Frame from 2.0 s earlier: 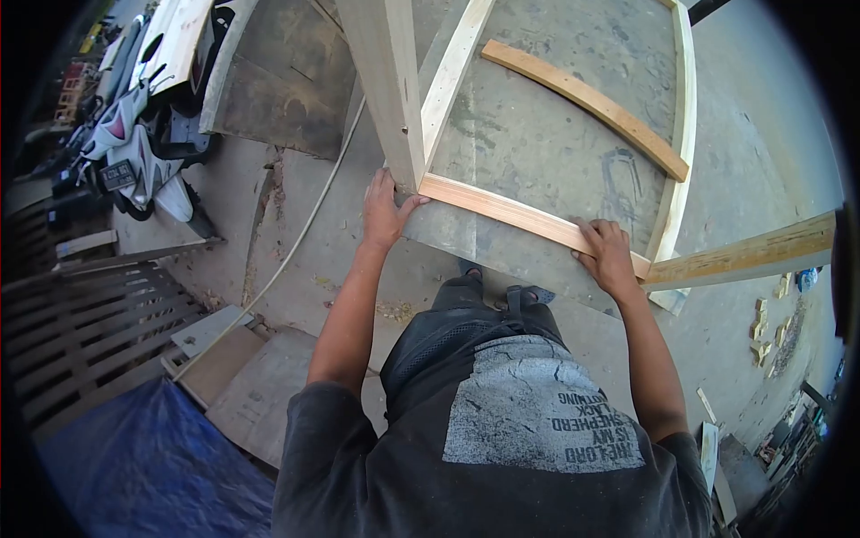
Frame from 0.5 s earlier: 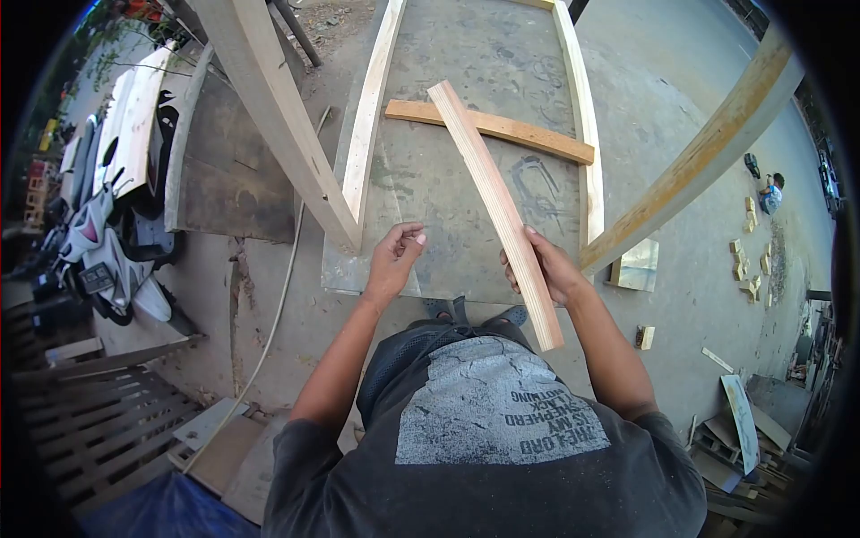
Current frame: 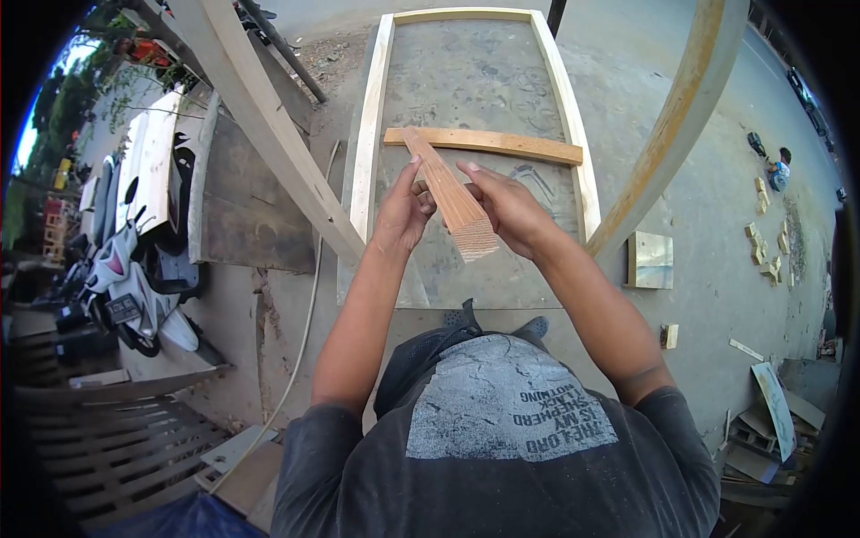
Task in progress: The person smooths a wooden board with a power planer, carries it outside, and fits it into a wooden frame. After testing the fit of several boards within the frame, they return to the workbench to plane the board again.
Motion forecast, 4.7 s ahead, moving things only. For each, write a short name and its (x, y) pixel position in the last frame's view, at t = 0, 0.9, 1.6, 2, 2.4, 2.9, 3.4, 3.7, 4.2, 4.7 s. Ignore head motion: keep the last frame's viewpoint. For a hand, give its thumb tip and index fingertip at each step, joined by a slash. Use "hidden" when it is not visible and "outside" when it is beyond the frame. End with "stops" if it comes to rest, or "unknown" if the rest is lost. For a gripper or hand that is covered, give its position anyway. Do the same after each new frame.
pale pinkish wooden board: (445, 190) (446, 183) (481, 208) (480, 202) (469, 217) (488, 228) (452, 175) (478, 210) (491, 228) (434, 211)
left hand: (415, 158)/(430, 163) (411, 145)/(431, 152) (460, 189)/(439, 188) (452, 177)/(455, 179) (439, 217)/(449, 218) (421, 217)/(432, 210) (463, 171)/(450, 145) (487, 224)/(496, 184) (500, 245)/(515, 210) (429, 210)/(428, 204)
right hand: (471, 162)/(453, 171) (465, 142)/(446, 157) (491, 209)/(478, 231) (518, 226)/(499, 242) (541, 268)/(541, 227) (522, 244)/(523, 247) (460, 271)/(466, 226) (509, 237)/(512, 213) (537, 231)/(532, 195) (519, 248)/(513, 215)

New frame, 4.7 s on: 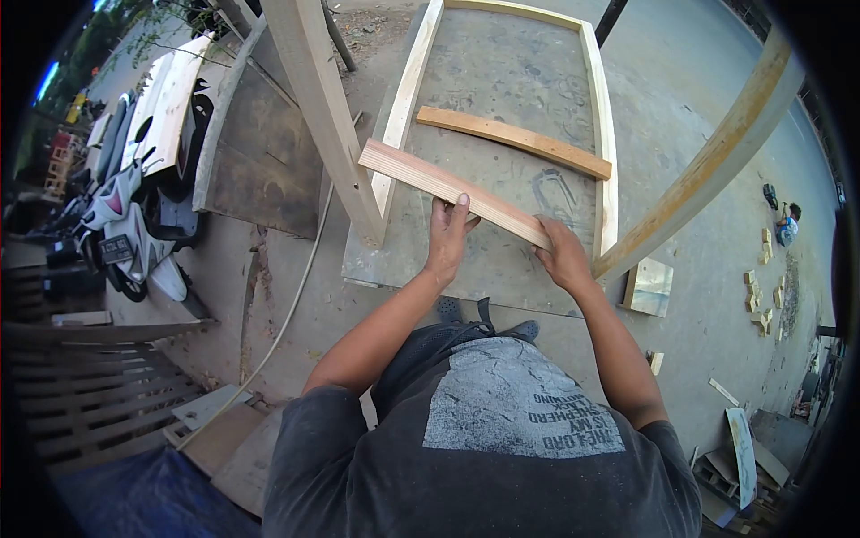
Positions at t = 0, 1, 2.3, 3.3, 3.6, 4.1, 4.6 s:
pale pinkish wooden board: (460, 196) (495, 242) (495, 242) (495, 242) (495, 242) (495, 242) (500, 235)
left hand: (460, 194)/(458, 189) (386, 249)/(366, 233) (384, 252)/(369, 240) (389, 235)/(364, 231) (391, 231)/(362, 226) (393, 229)/(358, 226) (388, 239)/(363, 230)
right hand: (539, 250)/(540, 216) (592, 288)/(620, 275) (583, 278)/(605, 276) (585, 273)/(606, 278) (586, 272)/(606, 280) (593, 286)/(620, 288) (519, 253)/(532, 226)

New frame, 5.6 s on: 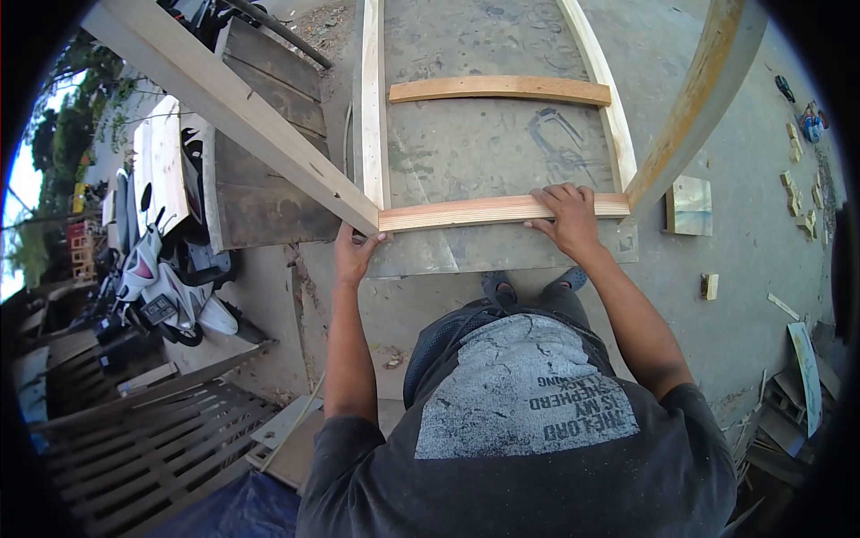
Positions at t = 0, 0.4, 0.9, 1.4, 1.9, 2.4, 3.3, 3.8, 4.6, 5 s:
right hand: (531, 223)/(536, 192) (532, 222)/(537, 193) (531, 220)/(536, 190) (530, 227)/(534, 199) (521, 229)/(526, 202) (520, 230)/(524, 202) (522, 231)/(526, 204) (522, 233)/(526, 204) (618, 225)/(640, 210) (620, 225)/(639, 210)

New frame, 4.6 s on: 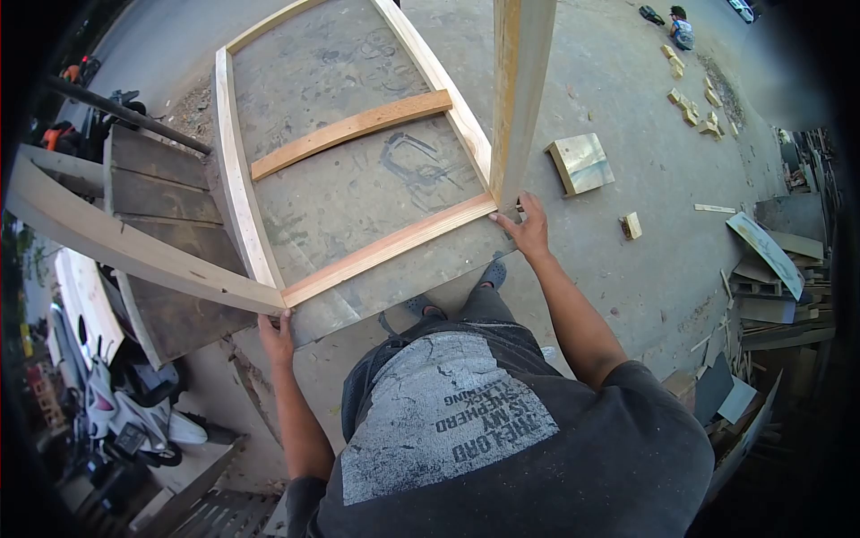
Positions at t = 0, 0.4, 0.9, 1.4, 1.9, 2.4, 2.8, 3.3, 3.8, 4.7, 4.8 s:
left hand: (286, 309)/(268, 301) (286, 308)/(263, 303) (291, 310)/(269, 297) (293, 310)/(269, 303) (295, 307)/(267, 303) (294, 294)/(268, 307) (292, 295)/(262, 309) (292, 292)/(261, 306) (298, 284)/(265, 313) (299, 280)/(265, 315) unknown
right hand: (494, 217)/(512, 194) (497, 216)/(511, 194) (506, 223)/(515, 191) (506, 221)/(511, 197) (498, 213)/(510, 200) (524, 148)/(521, 155) (508, 142)/(504, 147) (521, 134)/(502, 141) (498, 151)/(488, 150) stops

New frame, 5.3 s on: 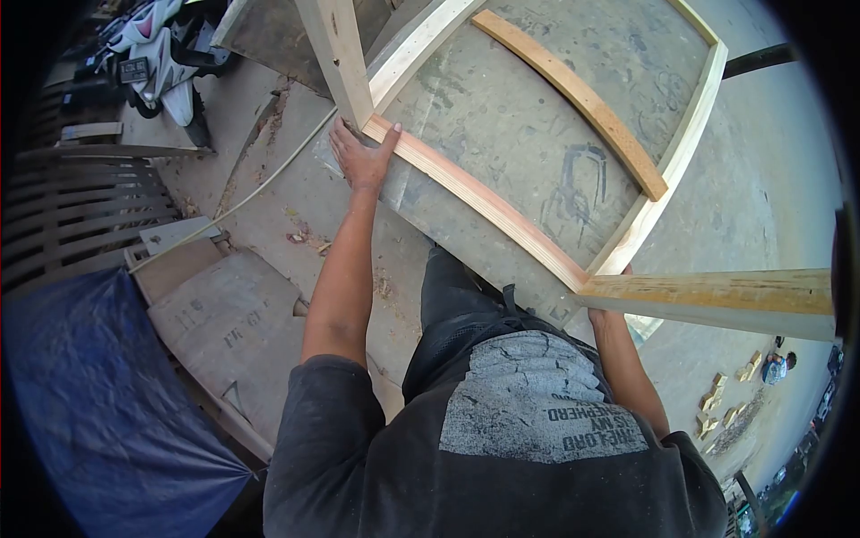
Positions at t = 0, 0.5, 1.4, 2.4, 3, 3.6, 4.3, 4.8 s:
pale pinkish wooden board: (480, 198) (483, 201) (488, 204) (506, 210) (496, 201) (513, 225) (494, 182) (494, 182)
left hand: (399, 128)/(338, 116) (400, 127)/(341, 116) (399, 128)/(339, 116) (398, 123)/(341, 113) (396, 119)/(347, 109) (403, 129)/(355, 110) (381, 148)/(342, 113) (384, 134)/(349, 100)
right hand: (624, 263)/(620, 252) (624, 263)/(619, 254) (625, 265)/(621, 252) (599, 320)/(597, 298) (573, 327)/(592, 311) (579, 324)/(593, 310) (564, 290)/(602, 287) (571, 277)/(604, 287)

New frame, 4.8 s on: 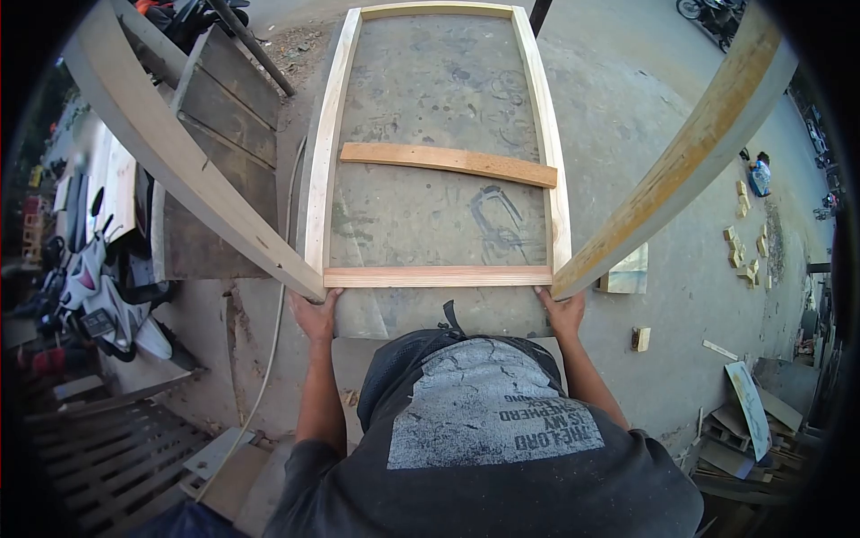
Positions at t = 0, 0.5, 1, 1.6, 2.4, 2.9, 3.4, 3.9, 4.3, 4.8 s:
left hand: (340, 290)/(299, 280) (337, 282)/(299, 282) (336, 283)/(302, 283) (331, 294)/(307, 282) (329, 297)/(309, 284) (330, 297)/(309, 284) (323, 287)/(310, 281) (324, 272)/(305, 282) stops
right hand: (538, 290)/(567, 275) (539, 284)/(571, 273) (540, 283)/(574, 273) (498, 314)/(514, 297) (469, 286)/(473, 259) (469, 296)/(473, 271) stops

